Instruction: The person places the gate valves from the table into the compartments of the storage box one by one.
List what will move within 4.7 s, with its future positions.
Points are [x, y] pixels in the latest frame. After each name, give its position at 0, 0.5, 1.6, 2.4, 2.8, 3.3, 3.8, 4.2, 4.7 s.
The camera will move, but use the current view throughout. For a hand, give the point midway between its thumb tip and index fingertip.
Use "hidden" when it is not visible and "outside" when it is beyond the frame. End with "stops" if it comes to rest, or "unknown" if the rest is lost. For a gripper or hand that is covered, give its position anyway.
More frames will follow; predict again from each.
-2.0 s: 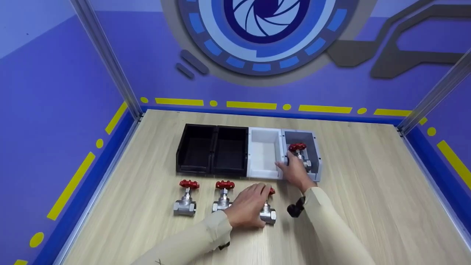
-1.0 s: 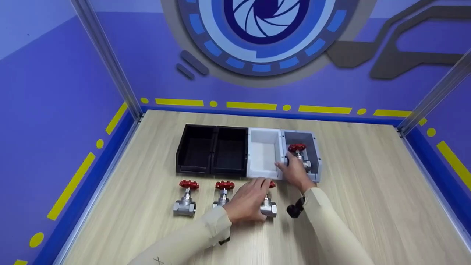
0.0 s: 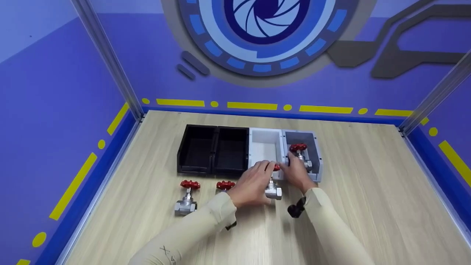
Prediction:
steel gate valve with red handwheel: [272, 183] [269, 177] [266, 163] [266, 160] [267, 157] [267, 155] stops
left hand: [277, 185] [275, 179] [271, 167] [271, 161] [270, 158] stops

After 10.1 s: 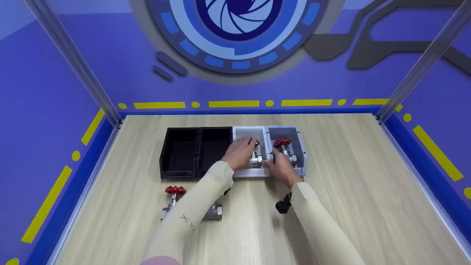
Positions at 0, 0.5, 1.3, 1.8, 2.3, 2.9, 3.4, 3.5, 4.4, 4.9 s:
left hand: [256, 154] [257, 155] [255, 158] [254, 159] [251, 162] [248, 168] [244, 171] [243, 171] unknown
right hand: [270, 157] [270, 157] [270, 157] [270, 157] [270, 157] [269, 157] [269, 156] [270, 155] [269, 146] [260, 146]

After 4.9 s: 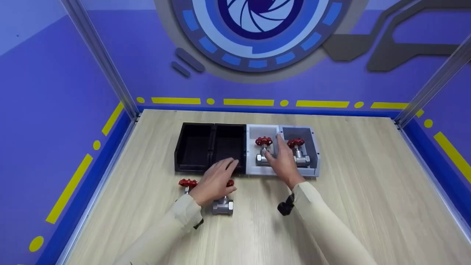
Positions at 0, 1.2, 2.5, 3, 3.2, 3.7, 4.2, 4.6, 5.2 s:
left hand: [240, 176] [236, 184] [229, 198] [229, 198] [228, 198] [228, 197] [227, 197] [226, 196] [227, 190]
right hand: [273, 145] [250, 154] stops

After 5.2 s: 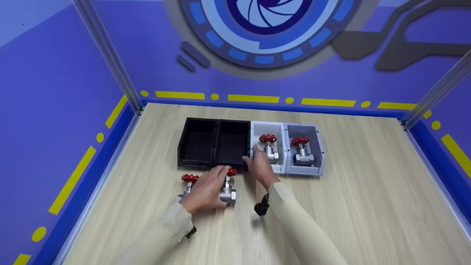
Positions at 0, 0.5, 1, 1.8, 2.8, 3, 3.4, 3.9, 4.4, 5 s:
steel gate valve with red handwheel: [227, 187] [228, 177] [229, 170] [230, 162] [233, 151] [233, 148] [233, 146] stops
left hand: [230, 187] [231, 177] [233, 170] [233, 161] [236, 151] [236, 149] [236, 147] stops

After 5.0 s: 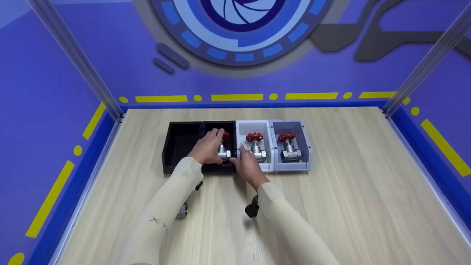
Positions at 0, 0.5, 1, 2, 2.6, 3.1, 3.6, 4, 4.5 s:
left hand: [226, 147] [226, 147] [227, 148] [224, 147] [223, 146] [224, 150] [224, 152] [221, 154] [217, 158]

